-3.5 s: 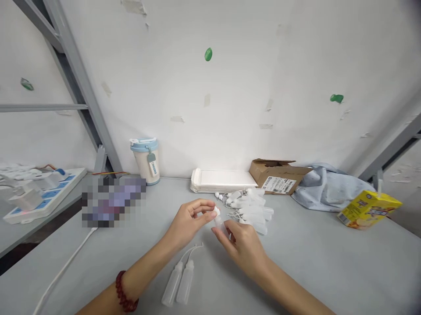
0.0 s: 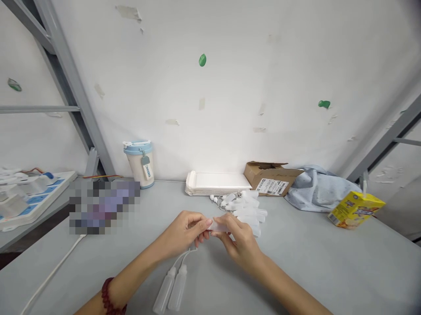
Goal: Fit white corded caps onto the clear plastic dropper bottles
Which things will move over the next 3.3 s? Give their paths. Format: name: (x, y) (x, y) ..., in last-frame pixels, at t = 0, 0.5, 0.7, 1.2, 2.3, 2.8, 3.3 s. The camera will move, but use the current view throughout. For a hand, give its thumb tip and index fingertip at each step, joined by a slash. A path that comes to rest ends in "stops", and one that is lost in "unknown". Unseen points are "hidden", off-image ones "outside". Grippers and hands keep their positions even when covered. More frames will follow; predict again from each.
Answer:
clear plastic dropper bottle: (220, 226) (224, 223) (221, 224) (224, 224) (225, 224) (257, 194) hidden
white corded cap: (209, 225) (211, 221) (209, 221) (211, 223) (215, 225) (247, 192) hidden
left hand: (213, 219)/(209, 238) (214, 218)/(215, 233) (211, 212)/(211, 237) (214, 223)/(207, 241) (217, 225)/(213, 244) (205, 214)/(206, 216) (214, 205)/(218, 202)
right hand: (218, 231)/(214, 225) (218, 226)/(216, 221) (217, 228)/(216, 222) (219, 222)/(219, 227) (223, 212)/(230, 226) (253, 188)/(254, 194) (247, 198)/(239, 194)

